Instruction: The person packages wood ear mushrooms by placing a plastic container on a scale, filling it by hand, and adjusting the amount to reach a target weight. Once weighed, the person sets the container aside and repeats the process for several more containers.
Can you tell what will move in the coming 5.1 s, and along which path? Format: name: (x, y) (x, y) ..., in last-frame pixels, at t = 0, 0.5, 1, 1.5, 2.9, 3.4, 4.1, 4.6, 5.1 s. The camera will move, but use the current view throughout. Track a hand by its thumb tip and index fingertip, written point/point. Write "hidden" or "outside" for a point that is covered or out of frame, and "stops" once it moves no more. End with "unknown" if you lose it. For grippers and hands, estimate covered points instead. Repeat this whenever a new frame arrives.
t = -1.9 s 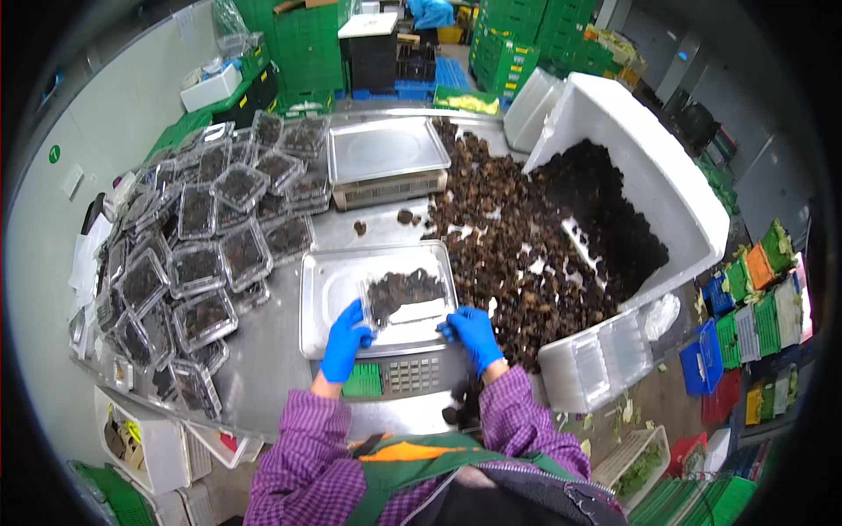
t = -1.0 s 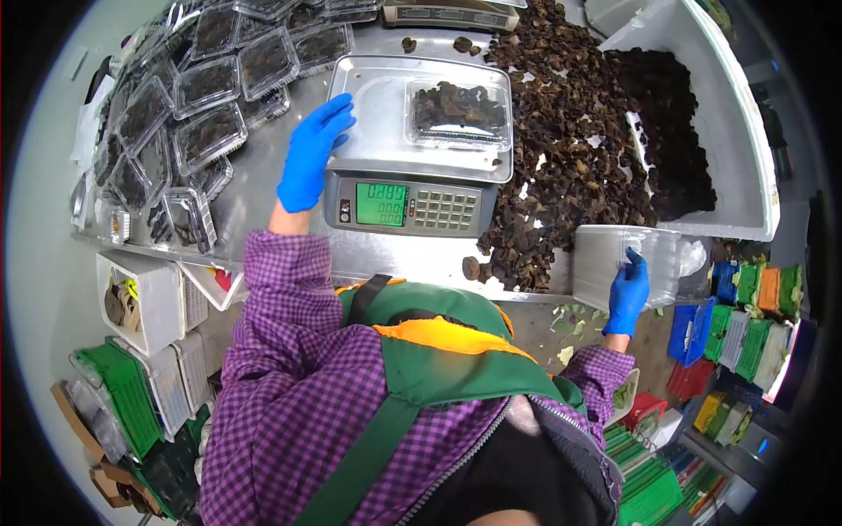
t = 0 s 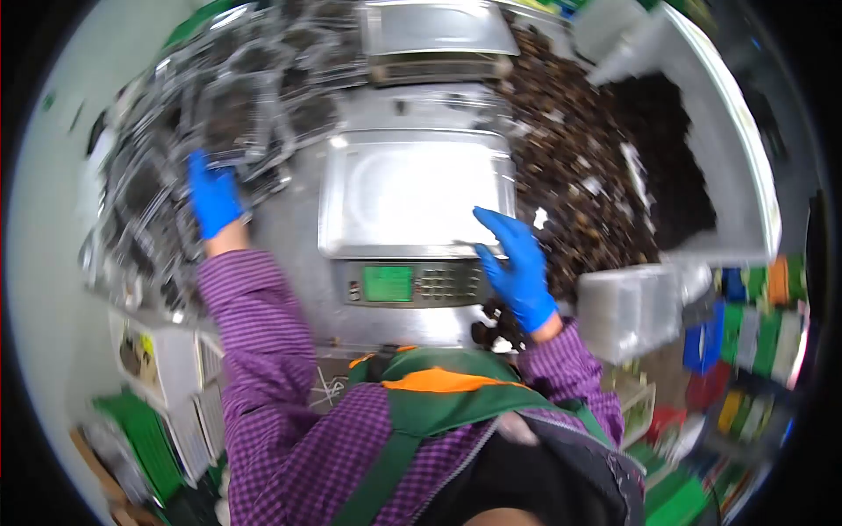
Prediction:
clear plastic clamshell container: (234, 118) (265, 61) stops
handful of wood ear mushrooms: hidden hidden (549, 164) (540, 172) (457, 192) hidden hidden hidden hidden
handful of wood ear mushrooms: hidden hidden hidden hidden (556, 205) (456, 185) hidden hidden hidden
left hand: (223, 161)/(210, 147) (349, 159)/(349, 141) (406, 177)/(399, 159) (416, 187)/(408, 151) (450, 213)/(438, 171) (453, 215)/(444, 165) (424, 195)/(429, 181) (356, 201)/(356, 188) (389, 186)/(386, 166)
right hand: (476, 249)/(480, 212) (548, 243)/(585, 232) (539, 167)/(550, 156) (534, 178)/(538, 168) (543, 211)/(550, 196) (457, 181)/(471, 146) (561, 176)/(560, 162) (562, 251)/(564, 245) (555, 242)/(560, 231)

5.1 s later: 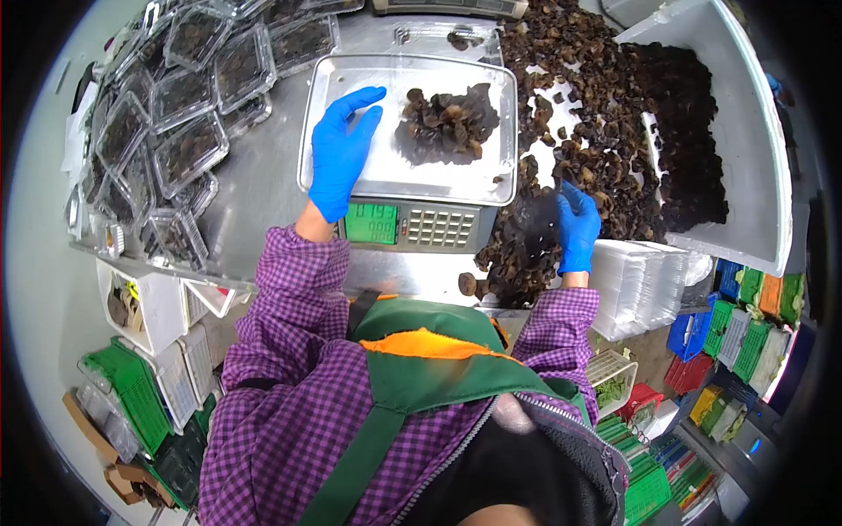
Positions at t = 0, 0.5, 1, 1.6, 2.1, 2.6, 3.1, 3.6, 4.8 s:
clear plastic clamshell container: (447, 121) (446, 127) (451, 125) (455, 130) (450, 123) (450, 123) (453, 124) (261, 64) (236, 73)
clear plastic clamshell container: hidden hidden hidden hidden hidden hidden (674, 196) (432, 117) (440, 134)
left hand: (377, 113)/(376, 91) (413, 95)/(392, 63) (393, 60)/(399, 44) (405, 159)/(402, 119) (329, 156)/(330, 133) (348, 146)/(350, 120) (439, 110)/(407, 80) (217, 99)/(228, 84) (404, 145)/(395, 100)
right hand: (561, 198)/(568, 186) (454, 48)/(458, 36) (579, 153)/(583, 139) (507, 162)/(504, 154) (633, 267)/(651, 254) (621, 291)/(629, 287) (621, 254)/(632, 242) (460, 167)/(470, 118) (532, 156)/(544, 131)

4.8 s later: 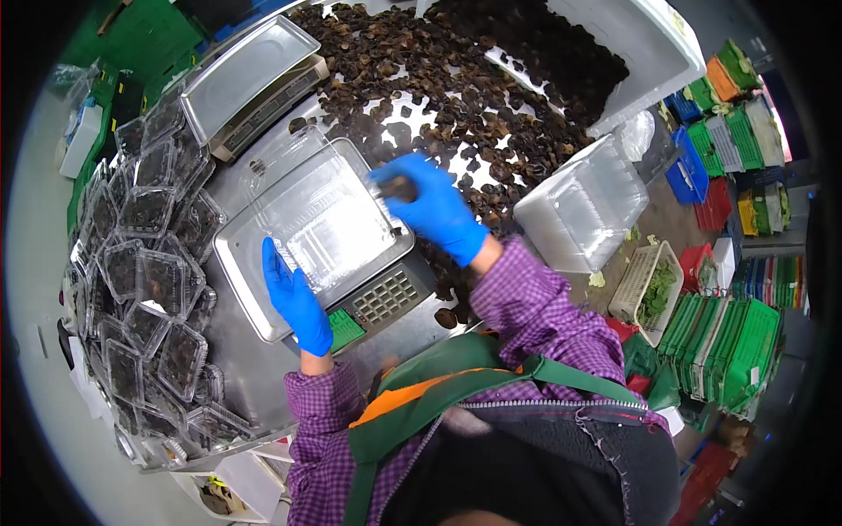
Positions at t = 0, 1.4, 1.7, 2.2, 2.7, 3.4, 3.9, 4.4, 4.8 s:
handful of wood ear mushrooms: (397, 189) (327, 238) hidden hidden hidden hidden hidden hidden hidden
handful of wood ear mushrooms: hidden (435, 170) (321, 229) hidden hidden hidden hidden hidden hidden
left hand: (300, 269)/(270, 243) (297, 265)/(271, 246) (339, 271)/(262, 248) (303, 277)/(260, 258) (252, 308)/(234, 294) (260, 297)/(245, 282) (258, 269)/(242, 254) (265, 258)/(242, 235) (306, 300)/(274, 266)
right hand: (388, 203)/(379, 177) (425, 187)/(422, 166) (333, 232)/(310, 217) (427, 226)/(414, 184) (448, 258)/(439, 244) (348, 227)/(324, 195) (322, 181)/(310, 173) (395, 209)/(391, 204) (380, 231)/(375, 229)

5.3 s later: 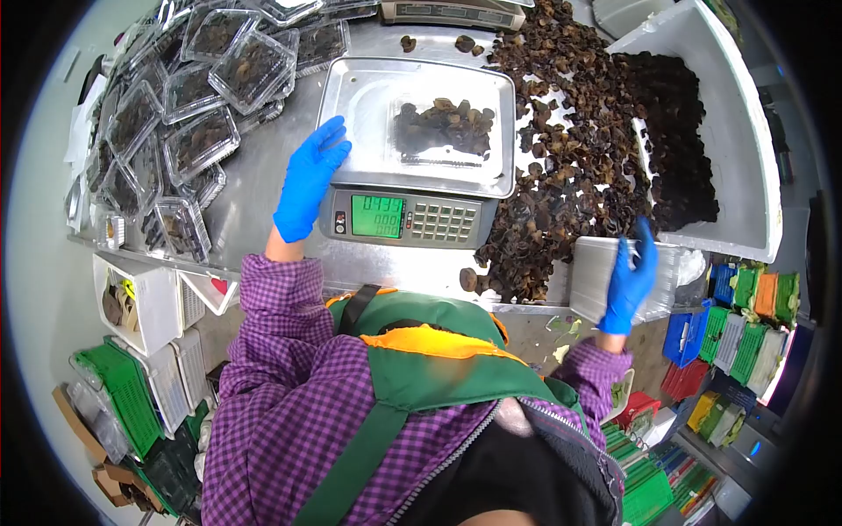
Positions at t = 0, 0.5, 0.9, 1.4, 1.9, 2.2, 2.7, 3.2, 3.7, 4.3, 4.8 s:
clear plastic clamshell container: (443, 131) (443, 131) (443, 130) (280, 19) (180, 56) stops
clear plastic clamshell container: hidden hidden hidden (468, 110) (396, 124) (396, 124) (396, 124) (405, 116) (415, 110) (444, 115) (444, 115)
handful of wood ear mushrooms: hidden hidden hidden hidden hidden hidden hidden (631, 108) (573, 93) (404, 117) (447, 124)
left hand: (347, 148)/(342, 121) (363, 135)/(363, 112) (416, 109)/(395, 88) (235, 44)/(242, 29) (306, 75)/(304, 58) (352, 75)/(350, 59) (352, 101)/(339, 91) (364, 112)/(358, 96) (362, 110)/(350, 87) (382, 140)/(377, 98) (336, 147)/(332, 123)
right hand: (623, 240)/(639, 222) (612, 287)/(616, 276) (629, 288)/(635, 287) (493, 178)/(487, 144) (608, 144)/(627, 121) (616, 192)/(616, 200) (659, 100)/(686, 102) (628, 123)/(635, 108) (573, 109)/(564, 88) (415, 141)/(398, 94) (531, 130)/(532, 111)

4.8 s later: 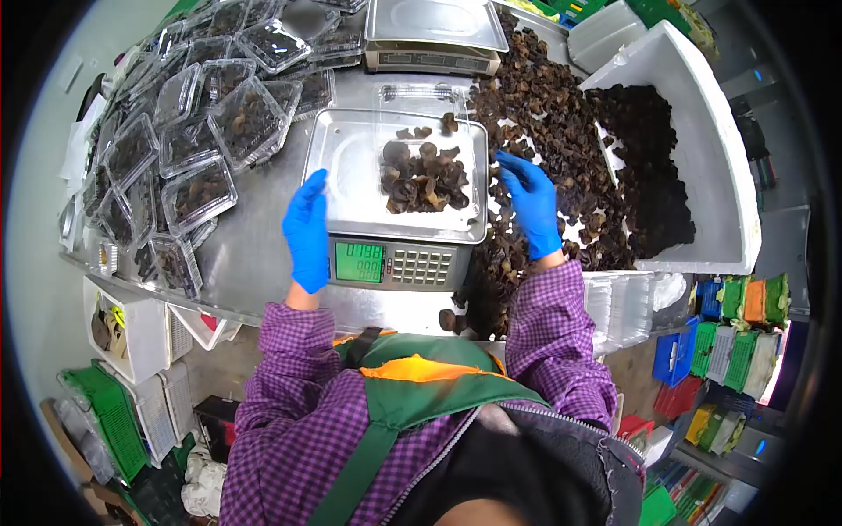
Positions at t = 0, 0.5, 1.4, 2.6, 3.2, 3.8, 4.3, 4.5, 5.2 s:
left hand: (320, 199)/(317, 175) (318, 180)/(316, 158) (336, 166)/(335, 148) (383, 142)/(366, 122) (372, 127)/(373, 109) (383, 207)/(371, 168) (337, 193)/(335, 173) (343, 187)/(344, 167) (402, 153)/(401, 146)
right hand: (500, 178)/(502, 160) (520, 248)/(519, 242) (472, 165)/(471, 144) (493, 199)/(494, 178) (446, 194)/(451, 172) (473, 209)/(470, 204) (578, 300)/(594, 277) (580, 314)/(593, 297) (565, 268)/(571, 255)

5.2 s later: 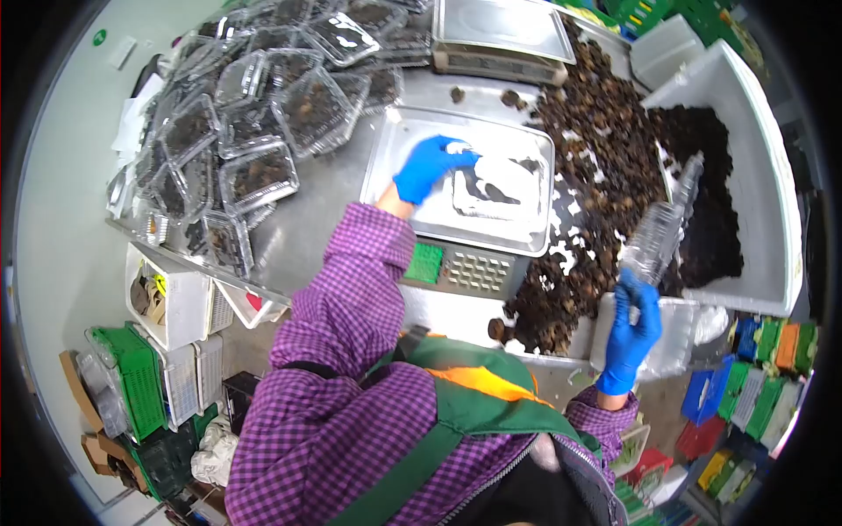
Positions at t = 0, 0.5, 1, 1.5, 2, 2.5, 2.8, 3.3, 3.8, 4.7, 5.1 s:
clear plastic clamshell container: (497, 181) (249, 36) (215, 70) (215, 70) (215, 70) (215, 70) (215, 70) (215, 70) (215, 70) (215, 70) hidden
clear plastic clamshell container: (660, 226) (458, 167) (469, 146) (478, 139) (496, 151) (482, 180) (490, 184) stops
handful of wood ear mushrooms: hidden hidden hidden hidden (609, 211) (491, 187) (496, 187) (496, 187) hidden hidden hidden
handful of wood ear mushrooms: hidden hidden hidden hidden hidden hidden hidden (598, 221) (503, 182) hidden hidden
left hand: (470, 157)/(469, 150) (224, 67)/(221, 56) (373, 107)/(373, 89) (443, 102)/(438, 88) (459, 163)/(462, 130) (453, 201)/(447, 161) (454, 194)/(450, 155) (480, 205)/(465, 156) (490, 216)/(490, 164) (446, 176)/(445, 152) (466, 139)/(469, 111)
right hand: (620, 290)/(627, 277) (494, 238)/(488, 209) (548, 276)/(550, 263) (586, 196)/(613, 185) (592, 206)/(597, 201) (511, 201)/(521, 165) (543, 244)/(573, 214) (580, 217)/(590, 203) (518, 175)/(516, 158) (519, 192)/(518, 173) (576, 224)/(590, 205)

